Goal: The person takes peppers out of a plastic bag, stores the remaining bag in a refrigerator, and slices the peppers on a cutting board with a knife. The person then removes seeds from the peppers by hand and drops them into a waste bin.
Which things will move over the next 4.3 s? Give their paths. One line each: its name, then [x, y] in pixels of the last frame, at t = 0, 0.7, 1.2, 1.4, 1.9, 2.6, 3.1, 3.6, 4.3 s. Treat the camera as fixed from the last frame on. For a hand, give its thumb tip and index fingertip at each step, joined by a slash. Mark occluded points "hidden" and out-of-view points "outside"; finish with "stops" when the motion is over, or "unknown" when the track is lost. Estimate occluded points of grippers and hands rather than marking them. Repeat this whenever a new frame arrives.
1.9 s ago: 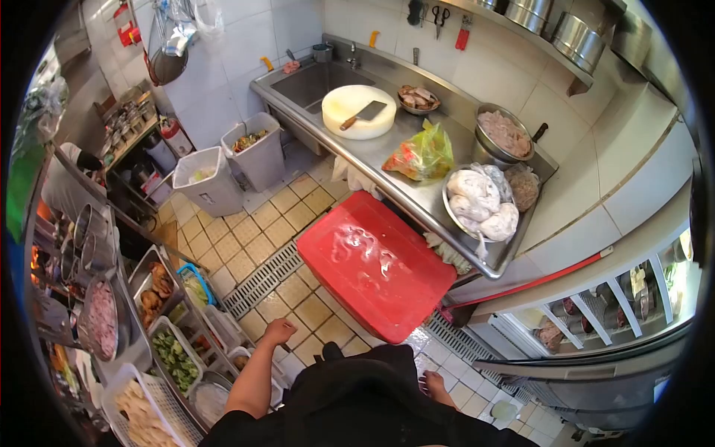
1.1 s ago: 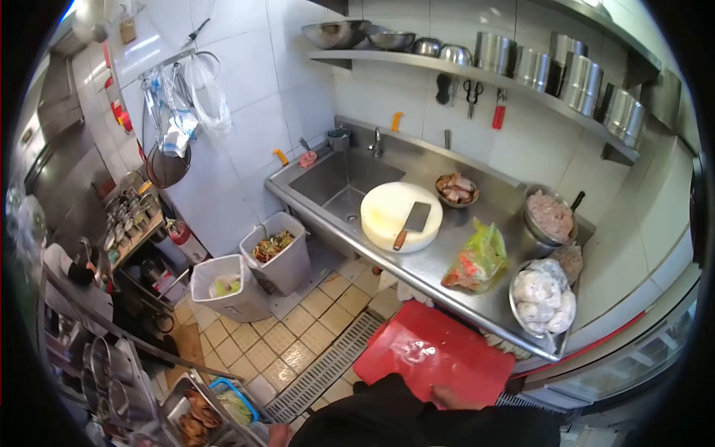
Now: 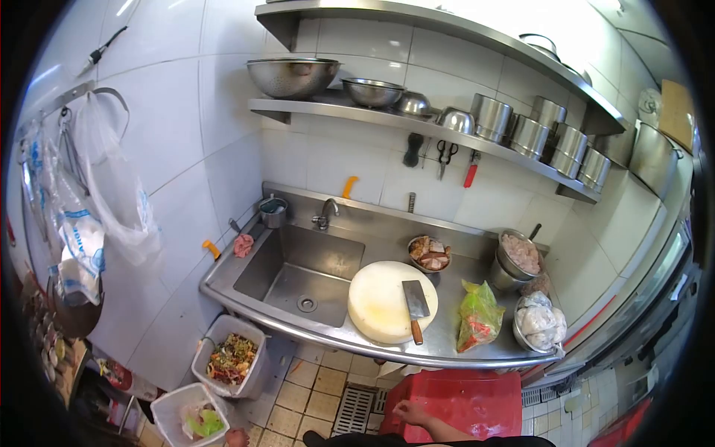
small steel bowl: [456, 120] [456, 120] [455, 120] [455, 118] [519, 189] [453, 292] stops
yellow-green plastic bag of peppers: [479, 316] [479, 316] [479, 316] [479, 316] [479, 316] [479, 316] [480, 307] [478, 320] [468, 330]
left hand: [243, 424]/[242, 425] [264, 415]/[263, 418] [262, 374]/[260, 379] [256, 352]/[253, 357] [242, 343]/[239, 348] [257, 342]/[258, 348] [295, 283]/[291, 282] [486, 318]/[485, 319] [465, 317]/[470, 308]
right hand: [393, 408]/[395, 408] [469, 214]/[476, 200] [446, 120]/[449, 103] [449, 117]/[450, 102] [541, 191]/[531, 177] [472, 301]/[461, 306] [483, 316]/[481, 316] [482, 326]/[480, 329] [488, 330]/[495, 320]

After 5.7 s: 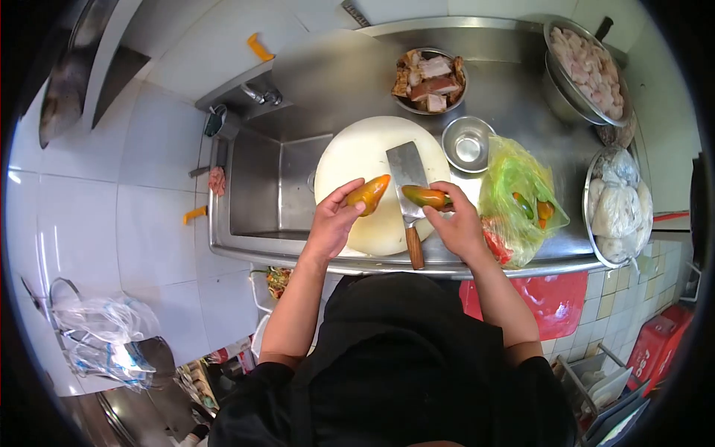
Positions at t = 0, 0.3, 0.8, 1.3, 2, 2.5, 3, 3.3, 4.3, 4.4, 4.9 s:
yellow-green plastic bag of peppers: [517, 202] [517, 202] [520, 222] [533, 216] [532, 223] [524, 222] [512, 221] [518, 224] stops
yellow-orange pepper: [368, 194] [370, 201] [525, 188] [514, 208] stops
slender green-orange pepper: [426, 197] [488, 194] [529, 254] [511, 279] [516, 292] [505, 297] [496, 285] [525, 264] [529, 259] [530, 259] [543, 258]
orange pepper with green top: hidden hidden hidden hidden hidden hidden hidden hidden [532, 232] [540, 229] [550, 234]
left hand: [362, 201]/[362, 177] [363, 207]/[367, 189] [524, 198]/[526, 177] [511, 243]/[521, 236] [532, 187]/[528, 185] [491, 249]/[498, 237] [481, 250]/[488, 230] [485, 257]/[499, 250] [504, 257]/[499, 233] [504, 256]/[497, 233] [497, 249]/[508, 224]
right hand: [426, 208]/[431, 185] [493, 208]/[500, 192] [549, 232]/[545, 228] [519, 264]/[522, 250] [530, 276]/[528, 269] [510, 272]/[509, 261] [511, 256]/[514, 247] [543, 239]/[542, 232] [525, 239]/[533, 221] [532, 238]/[543, 219] [551, 229]/[550, 221]

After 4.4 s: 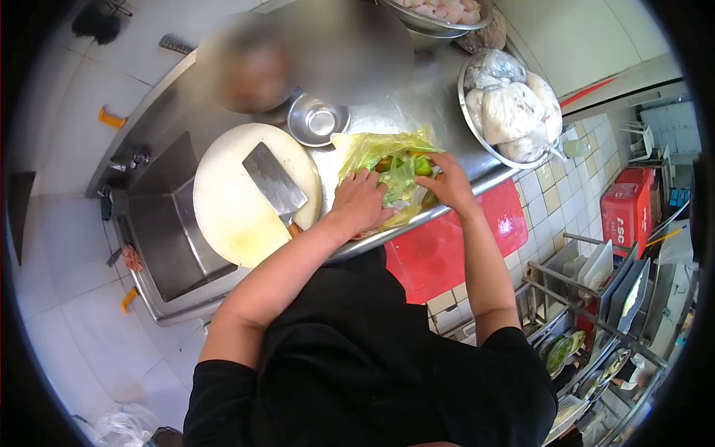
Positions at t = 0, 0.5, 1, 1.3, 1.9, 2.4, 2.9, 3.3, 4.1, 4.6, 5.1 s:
yellow-green plastic bag of peppers: [390, 174] [386, 179] [375, 182] [375, 182] [374, 178] [382, 179] [376, 179] [377, 172] [370, 171] [367, 169] [365, 160]
slender green-orange pepper: [429, 199] [442, 193] [277, 237] [264, 226] [242, 207] stops
orange pepper with green top: [422, 167] [435, 167] [260, 197] [221, 205] [230, 192] stops
left hand: [394, 210]/[379, 191] [380, 208]/[380, 178] [248, 227]/[243, 223] [214, 258]/[208, 256] [361, 237]/[367, 203] [372, 223]/[362, 198] [367, 188]/[366, 189] [355, 161]/[354, 164] [364, 204]/[362, 176] [359, 194]/[356, 169] [354, 208]/[363, 197]
right hand: [420, 178]/[425, 154] [435, 161]/[433, 154] [257, 212]/[255, 178] [229, 211]/[217, 190] [386, 220]/[372, 190] [392, 208]/[390, 187] [409, 178]/[412, 174] [365, 219]/[372, 207] [371, 201]/[382, 206] [380, 196]/[385, 195] [379, 196]/[376, 189]

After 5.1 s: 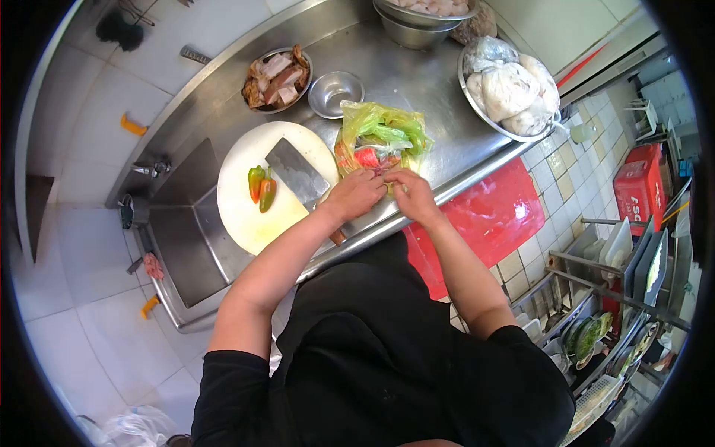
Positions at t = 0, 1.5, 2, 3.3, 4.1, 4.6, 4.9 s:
small red pepper: hidden [390, 186] [435, 168] [244, 180] stops
large red pepper: [366, 158] [377, 171] [375, 173] [271, 151] stops
brownish-orange pepper: hidden hidden hidden hidden [405, 165] [415, 182] [392, 195]
left hand: [374, 190]/[383, 178] [369, 193]/[368, 184] [373, 186]/[366, 160] [282, 190]/[273, 179] [357, 167]/[368, 138] [363, 184]/[374, 170] [359, 152]/[369, 125]
right hand: [397, 177]/[394, 171] [386, 192]/[397, 175] [431, 169]/[442, 161] [405, 179]/[400, 175] [411, 176]/[418, 154] [421, 170]/[412, 165] [391, 172]/[387, 148]

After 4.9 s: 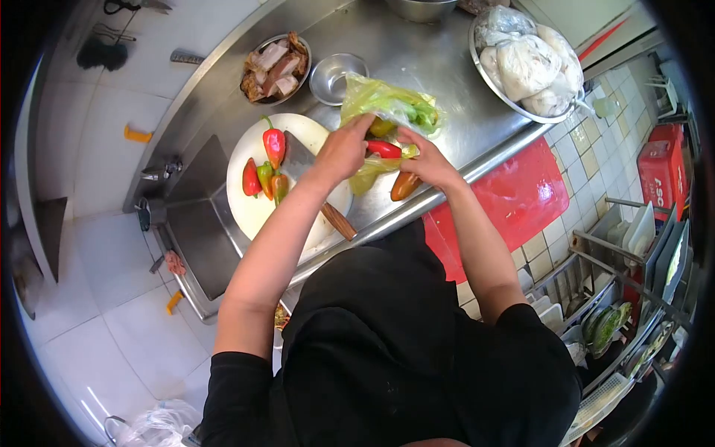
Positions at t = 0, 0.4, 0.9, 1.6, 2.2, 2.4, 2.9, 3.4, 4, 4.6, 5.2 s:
yellow-green plastic bag of peppers: [387, 121] [385, 113] [383, 119] [380, 122] [380, 122] [380, 122] [368, 123] [372, 125] [369, 124] [369, 124] [373, 131]
large red pepper: [274, 146] [274, 146] [274, 146] [274, 146] [274, 146] [274, 146] [274, 146] [278, 141] [365, 179] [289, 188] [270, 164]
brownish-orange pepper: [404, 184] [392, 166] [387, 146] [437, 196] [335, 223] [297, 231] [269, 209] stops
olive-green pepper: [382, 127] [376, 113] [378, 118] [427, 162] [301, 202] [264, 224] [239, 208] [239, 207] [240, 205] [240, 205] [254, 200]
left hand: [364, 143]/[373, 113] [358, 134]/[361, 94] [363, 140]/[356, 98] [366, 168]/[359, 129] [334, 239]/[301, 187] [301, 240]/[258, 214] [267, 211]/[235, 192] [272, 137]/[267, 128] [357, 177]/[356, 158] [285, 191]/[277, 176] [261, 194]/[249, 185]
right hand: [401, 162]/[395, 135] [382, 129]/[396, 102] [376, 115]/[394, 102] [438, 160]/[432, 150] [322, 187]/[317, 174] [324, 199]/[324, 183] [362, 160]/[359, 143] [373, 156]/[373, 150] [369, 183]/[369, 163] [385, 180]/[395, 138] [401, 135]/[396, 112]

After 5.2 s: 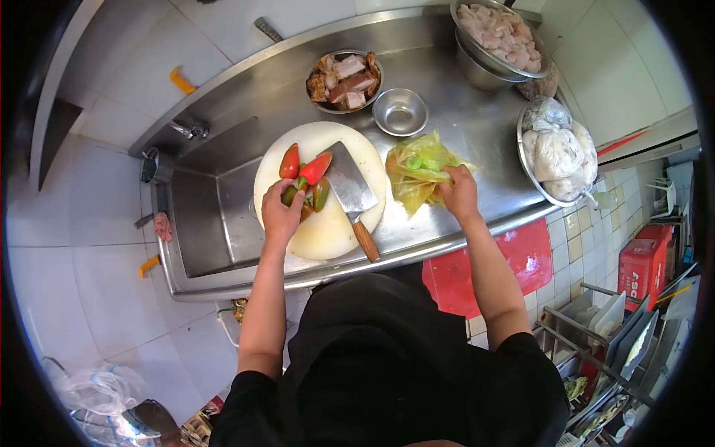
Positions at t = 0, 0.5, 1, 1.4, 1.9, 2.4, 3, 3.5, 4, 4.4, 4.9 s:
yellow-green plastic bag of peppers: [425, 171] [488, 217] [475, 393] [439, 387] [430, 291] [441, 195] [450, 192] [450, 186] [442, 182] [442, 187] [450, 192]
bright red pointed pepper: [423, 186] [423, 186] [423, 186] [423, 186] [423, 186] [423, 186] [423, 186] [442, 197] [428, 193] [448, 211] [474, 220]
left hand: [301, 191]/[290, 179] [293, 194]/[281, 176] [261, 181]/[257, 172] [336, 259]/[337, 251] [380, 306]/[395, 263] [396, 226]/[401, 207] [414, 188]/[423, 183] [408, 196]/[409, 190] [398, 186]/[421, 155] [391, 205]/[416, 172] [442, 217]/[456, 191]
right hand: [443, 182]/[445, 161] [517, 219]/[512, 213] [493, 399]/[499, 386] [462, 394]/[469, 383] [466, 292]/[467, 284] [449, 221]/[453, 199] [439, 219]/[442, 210] [451, 210]/[460, 179] [440, 204]/[441, 181] [444, 217]/[457, 200] [472, 223]/[480, 209]

